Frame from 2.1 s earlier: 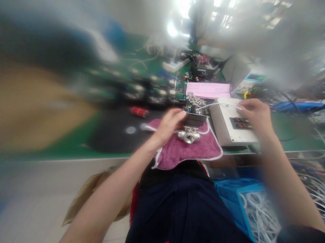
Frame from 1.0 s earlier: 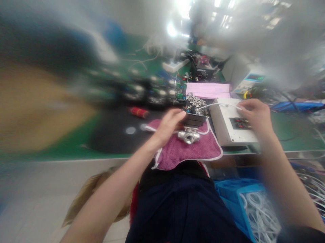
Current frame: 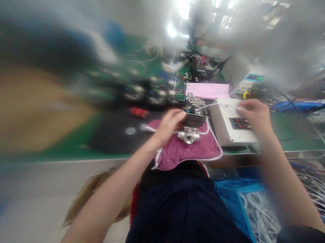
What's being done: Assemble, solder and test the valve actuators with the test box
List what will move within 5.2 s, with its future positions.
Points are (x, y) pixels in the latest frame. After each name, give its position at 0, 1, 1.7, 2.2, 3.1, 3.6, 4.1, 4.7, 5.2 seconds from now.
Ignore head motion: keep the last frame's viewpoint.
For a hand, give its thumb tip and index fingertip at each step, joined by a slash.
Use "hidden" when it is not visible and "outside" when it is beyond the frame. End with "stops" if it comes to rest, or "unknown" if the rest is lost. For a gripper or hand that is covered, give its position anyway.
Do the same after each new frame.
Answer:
left hand: (184, 113)/(183, 112) (189, 124)/(187, 111) (189, 128)/(188, 112) (189, 131)/(187, 113) (188, 130)/(187, 112) (189, 130)/(187, 112) (186, 122)/(185, 110) (183, 114)/(184, 112) (184, 112)/(184, 112)
right hand: (240, 109)/(239, 106) (221, 117)/(219, 111) (199, 123)/(199, 122) stops

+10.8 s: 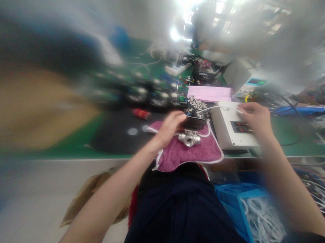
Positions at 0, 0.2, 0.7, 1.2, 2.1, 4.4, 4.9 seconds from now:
black valve actuator with steel valve and white cable: (193, 125) (193, 125) (194, 125) (194, 125) (194, 125) (192, 135) (186, 131)
left hand: (185, 115)/(184, 113) (184, 116)/(184, 113) (184, 116)/(184, 114) (185, 115)/(184, 114) (186, 114)/(185, 115) (192, 145)/(172, 114) (178, 138)/(179, 115)
right hand: (239, 111)/(240, 109) (239, 111)/(240, 109) (239, 111)/(240, 109) (239, 111)/(240, 109) (238, 111)/(239, 109) (184, 148)/(208, 134) (181, 167)/(199, 143)

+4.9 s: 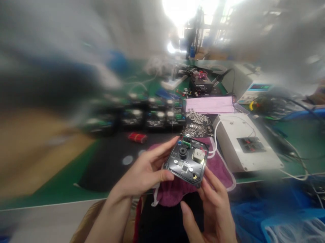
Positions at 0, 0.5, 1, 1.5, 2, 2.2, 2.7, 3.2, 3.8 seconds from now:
black valve actuator with steel valve and white cable: (187, 161) (187, 165) (185, 163) (188, 166) (191, 169) (193, 173) (185, 167) (191, 176) (203, 180)
left hand: (176, 175)/(177, 140) (175, 169)/(178, 145) (196, 179)/(170, 143) (198, 184)/(173, 148) (199, 188)/(170, 156) (198, 191)/(174, 160) (193, 181)/(169, 156) (193, 191)/(170, 160) (204, 203)/(176, 160)
right hand: (185, 209)/(204, 182) (186, 216)/(197, 188) (209, 207)/(212, 188) (302, 189)/(304, 183) (253, 194)/(260, 183) (236, 196)/(238, 186) (227, 187)/(225, 179) (224, 146)/(220, 137) (187, 140)/(184, 141)

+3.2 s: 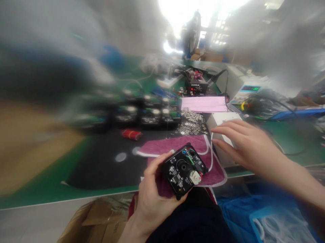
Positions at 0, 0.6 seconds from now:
black valve actuator with steel valve and white cable: (184, 171) (196, 174)
left hand: (186, 185)/(164, 156) (196, 195)/(170, 156)
right hand: (216, 141)/(212, 133) (181, 136)/(178, 138)

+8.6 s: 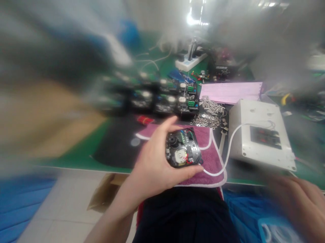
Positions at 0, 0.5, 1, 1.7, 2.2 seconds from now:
black valve actuator with steel valve and white cable: (182, 148) (195, 149) (185, 161) (186, 156) (187, 157)
thin screwdriver: hidden hidden (252, 211) (210, 182) (209, 179)
left hand: (198, 169)/(175, 118) (211, 159)/(183, 119) (191, 182)/(163, 156) (194, 171)/(175, 142) (194, 172)/(177, 144)

